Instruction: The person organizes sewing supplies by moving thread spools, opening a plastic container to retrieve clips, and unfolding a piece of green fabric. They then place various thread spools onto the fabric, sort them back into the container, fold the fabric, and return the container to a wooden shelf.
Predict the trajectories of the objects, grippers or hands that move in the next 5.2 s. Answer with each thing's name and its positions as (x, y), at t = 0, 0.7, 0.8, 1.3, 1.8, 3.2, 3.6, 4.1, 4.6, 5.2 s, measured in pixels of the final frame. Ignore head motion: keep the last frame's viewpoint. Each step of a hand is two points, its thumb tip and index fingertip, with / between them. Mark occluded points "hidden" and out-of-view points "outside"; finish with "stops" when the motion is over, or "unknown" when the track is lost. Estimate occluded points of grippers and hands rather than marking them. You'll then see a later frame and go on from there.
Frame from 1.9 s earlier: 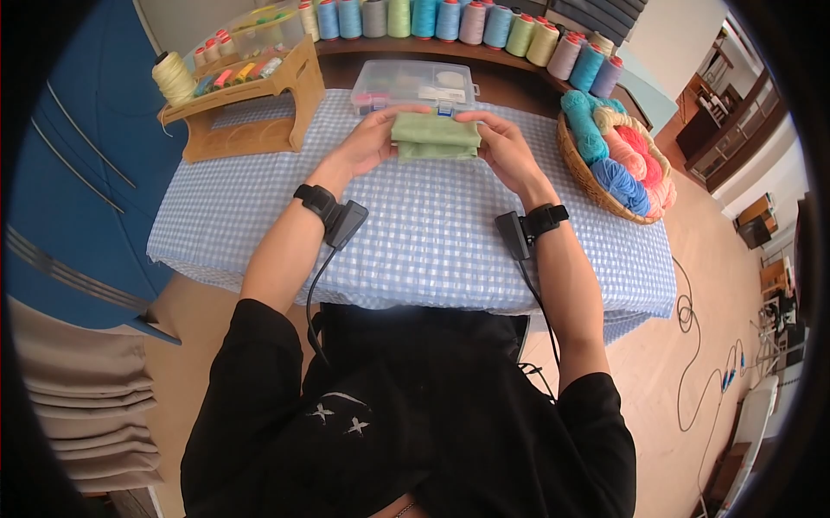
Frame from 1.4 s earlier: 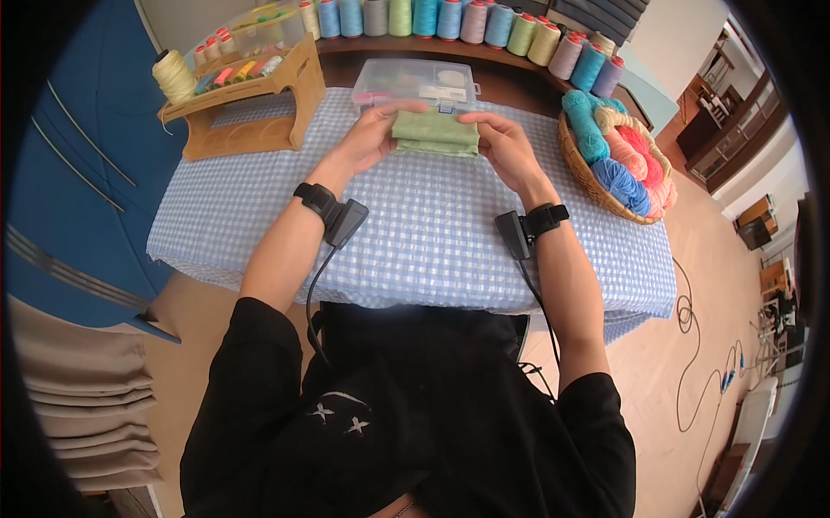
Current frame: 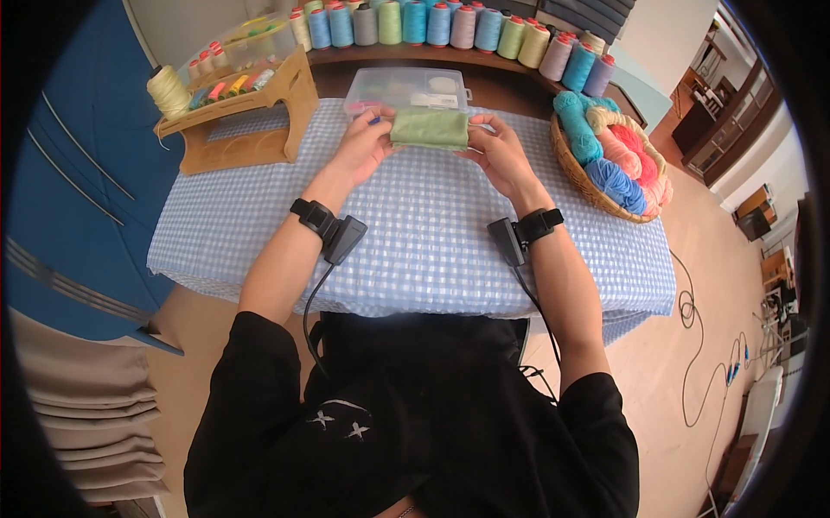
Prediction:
green fabric: (429, 128) (431, 135) (431, 134) (426, 126) (435, 132) (430, 136) (430, 139) (434, 142) stops
left hand: (393, 121)/(394, 114) (401, 122)/(406, 114) (399, 120)/(403, 115) (383, 107)/(398, 113) (415, 129)/(424, 128) (414, 126)/(422, 126) (409, 127)/(413, 123) (423, 137)/(429, 125) (420, 137)/(426, 121) (425, 145)/(432, 129)
right hand: (466, 128)/(468, 121) (468, 125)/(466, 116) (469, 125)/(467, 119) (465, 114)/(456, 129) (471, 115)/(460, 124) (452, 129)/(440, 134) (459, 127)/(451, 138) (465, 128)/(469, 128) (459, 128)/(457, 132) (453, 131)/(451, 129)

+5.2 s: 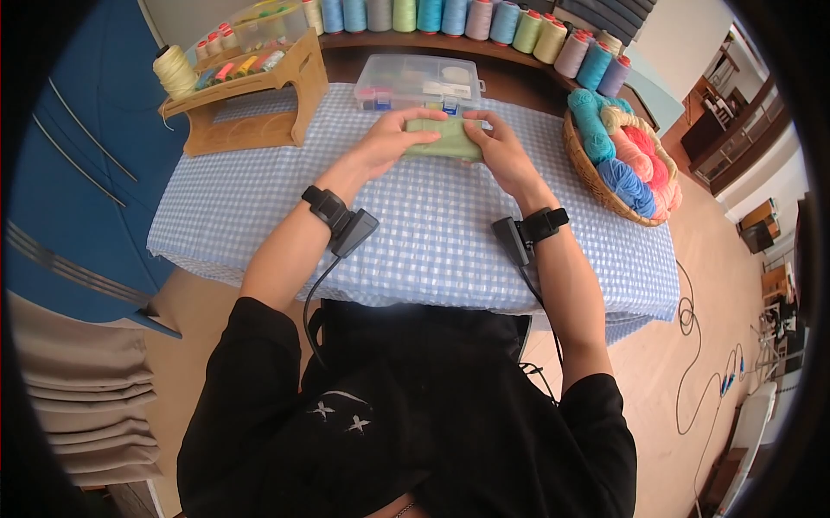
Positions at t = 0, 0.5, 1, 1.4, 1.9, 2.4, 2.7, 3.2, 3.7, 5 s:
green fabric: (444, 137) (439, 131) (445, 152) (435, 140) (431, 131) (448, 114) (446, 120) (444, 123) (446, 118) (438, 136)
left hand: (437, 134)/(445, 118) (426, 121)/(432, 111) (432, 129)/(440, 127) (419, 112)/(426, 107) (402, 96)/(408, 93) (422, 104)/(433, 95) (420, 101)/(433, 100) (428, 113)/(432, 102) (414, 100)/(418, 91) (418, 107)/(425, 117)
right hand: (467, 121)/(464, 119) (465, 126)/(463, 118) (463, 128)/(458, 127) (459, 132)/(457, 133) (452, 144)/(453, 129) (465, 122)/(456, 126) (460, 125)/(450, 127) stops

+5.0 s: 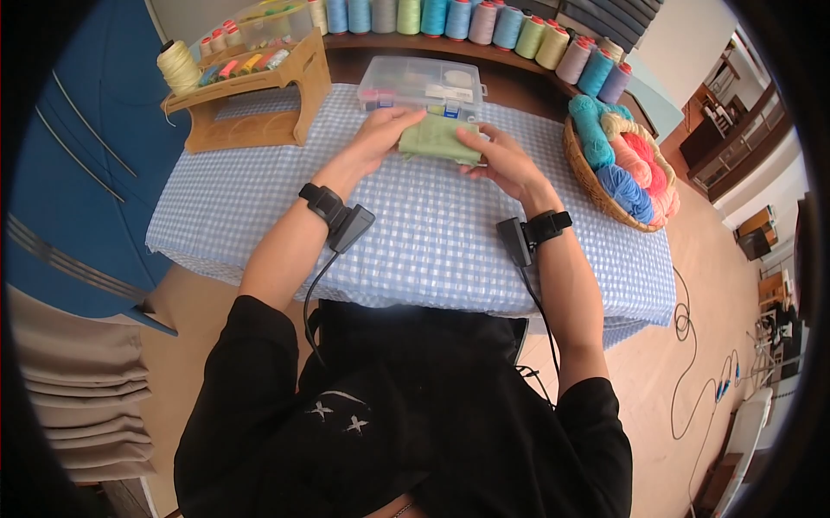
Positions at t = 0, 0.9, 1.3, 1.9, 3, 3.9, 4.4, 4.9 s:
left hand: (421, 110)/(428, 120) (428, 127)/(429, 134) (432, 132)/(436, 141) (432, 126)/(437, 116) (433, 135)/(443, 119) (432, 126)/(435, 113) (433, 129)/(439, 116) (429, 119)/(431, 109)
right hand: (461, 132)/(461, 133) (466, 131)/(467, 129) (469, 126)/(464, 129) (461, 131)/(459, 137) (482, 117)/(474, 115) (460, 132)/(454, 135) (474, 118)/(465, 117) (464, 127)/(457, 130)

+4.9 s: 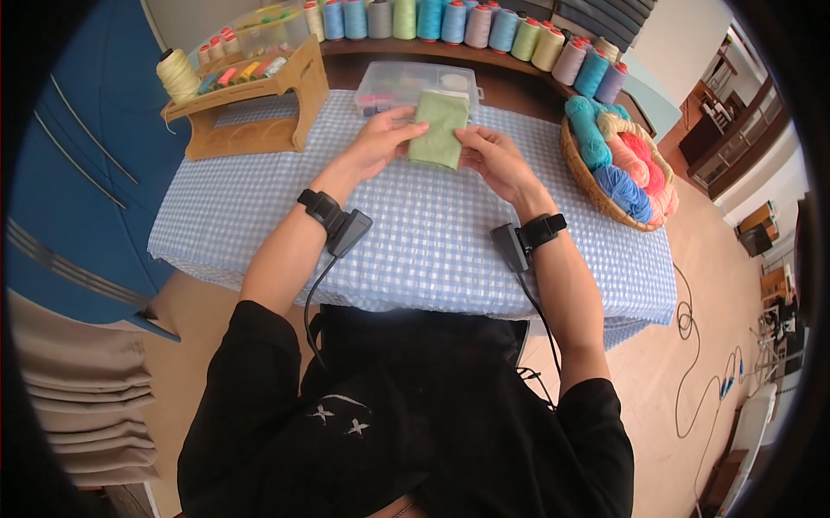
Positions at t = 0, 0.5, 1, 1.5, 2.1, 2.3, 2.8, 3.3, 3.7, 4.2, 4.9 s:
green fabric: (438, 129) (440, 130) (437, 141) (460, 127) (437, 146) (432, 127) (428, 134) (443, 134) (442, 132) (444, 137) (441, 143)
left hand: (425, 123)/(428, 113) (428, 137)/(434, 119) (428, 132)/(431, 111) (421, 130)/(448, 102) (432, 138)/(438, 132) (427, 122)/(429, 115) (434, 131)/(440, 119) stops
right hand: (460, 131)/(454, 134) (460, 131)/(460, 110) (449, 147)/(451, 134) (461, 126)/(448, 124) (460, 135)/(453, 138) (465, 122)/(463, 128) (449, 136)/(453, 132) (455, 135)/(447, 142) (458, 136)/(449, 133) (461, 134)/(448, 125) (452, 136)/(443, 126)

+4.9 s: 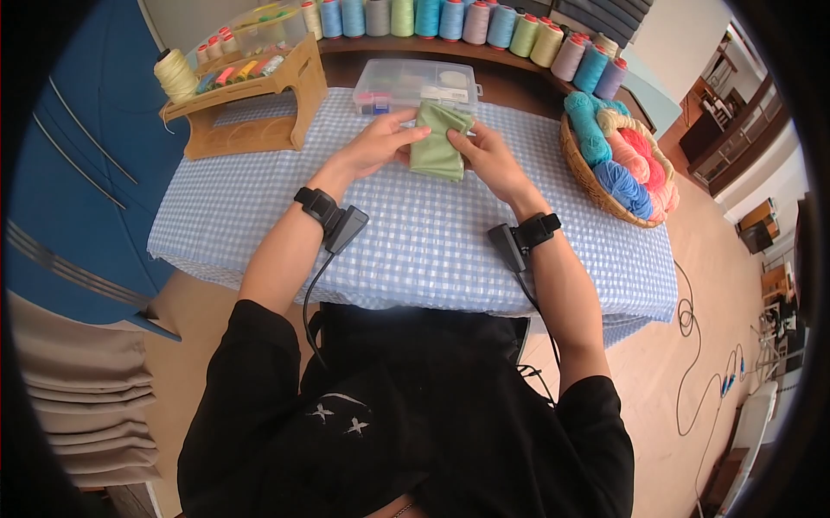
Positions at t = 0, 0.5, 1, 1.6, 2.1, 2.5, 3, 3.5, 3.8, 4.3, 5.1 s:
green fabric: (440, 140) (435, 144) (431, 141) (430, 138) (440, 132) (437, 132) (439, 125) (446, 122) (446, 127) (442, 129) (443, 120)
left hand: (427, 128)/(436, 117) (421, 128)/(434, 121) (414, 124)/(414, 132) (416, 121)/(420, 123) (418, 123)/(428, 127) (424, 133)/(432, 128) (424, 130)/(427, 119) (421, 115)/(415, 110) (425, 119)/(424, 113) (419, 116)/(419, 116) (423, 119)/(426, 114)
right hand: (450, 132)/(441, 123) (455, 138)/(443, 129) (454, 143)/(443, 139) (452, 145)/(450, 135) (460, 140)/(454, 137) (452, 134)/(452, 133) (447, 139)/(448, 129) (441, 147)/(445, 138) (439, 150)/(444, 143) (453, 121)/(446, 133) (449, 138)/(455, 134)

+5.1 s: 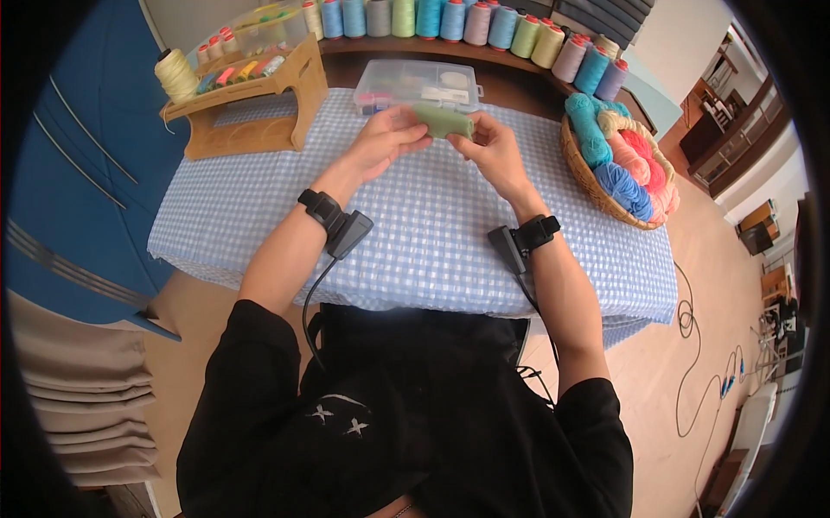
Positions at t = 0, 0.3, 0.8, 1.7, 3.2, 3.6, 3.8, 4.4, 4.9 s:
green fabric: (444, 122) (442, 125) (436, 137) (433, 143) (436, 131) (433, 131) (424, 135) (425, 139) (436, 135)
left hand: (423, 120)/(427, 116) (418, 113)/(423, 113) (428, 122)/(434, 108) (435, 132)/(440, 118) (439, 159)/(443, 135) (446, 157)/(447, 129) (450, 155)/(447, 124) (431, 117)/(453, 117) (423, 105)/(436, 100)
right hand: (450, 139)/(455, 135) (446, 141)/(452, 138) (445, 149)/(448, 145) (441, 146)/(446, 146) (446, 145)/(450, 133) (444, 151)/(444, 145) (438, 160)/(438, 154) (449, 134)/(447, 140) (429, 157)/(435, 154)

